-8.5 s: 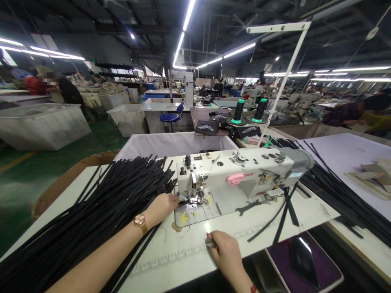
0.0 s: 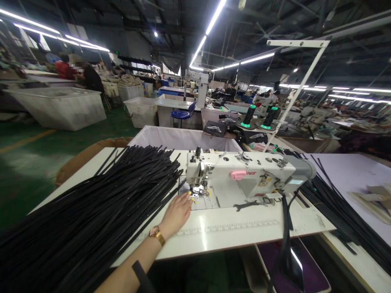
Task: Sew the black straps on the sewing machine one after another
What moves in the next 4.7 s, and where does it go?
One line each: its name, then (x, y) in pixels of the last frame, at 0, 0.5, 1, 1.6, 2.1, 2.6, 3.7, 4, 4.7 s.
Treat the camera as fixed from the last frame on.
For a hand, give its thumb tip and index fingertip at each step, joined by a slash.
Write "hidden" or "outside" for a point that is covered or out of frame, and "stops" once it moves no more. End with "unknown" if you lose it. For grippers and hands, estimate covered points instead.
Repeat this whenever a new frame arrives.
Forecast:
black strap: hidden hidden (188, 235) (193, 226) (194, 227) (193, 228) (195, 221) (194, 211) (193, 202)
small thread snips: hidden hidden (204, 258) (201, 211) (199, 212) (199, 211) hidden hidden (194, 217)
left hand: (189, 207)/(194, 201) (189, 205)/(194, 200) (187, 205)/(192, 198) (188, 204)/(192, 198) (187, 204)/(192, 198) (188, 205)/(192, 198) (184, 193)/(190, 189) (184, 171)/(191, 169) (172, 186)/(170, 192)

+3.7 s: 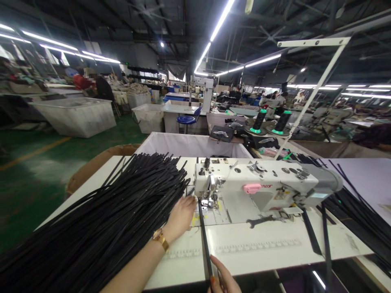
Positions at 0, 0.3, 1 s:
black strap: (204, 240) (203, 228) (202, 219)
left hand: (192, 206)/(198, 202) (192, 182)/(198, 179) (179, 200)/(177, 206)

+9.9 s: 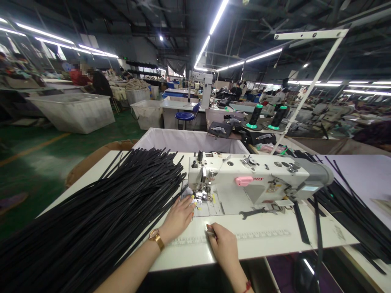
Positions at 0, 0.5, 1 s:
left hand: (190, 212)/(197, 205) (190, 186)/(194, 187) (193, 191)/(193, 190)

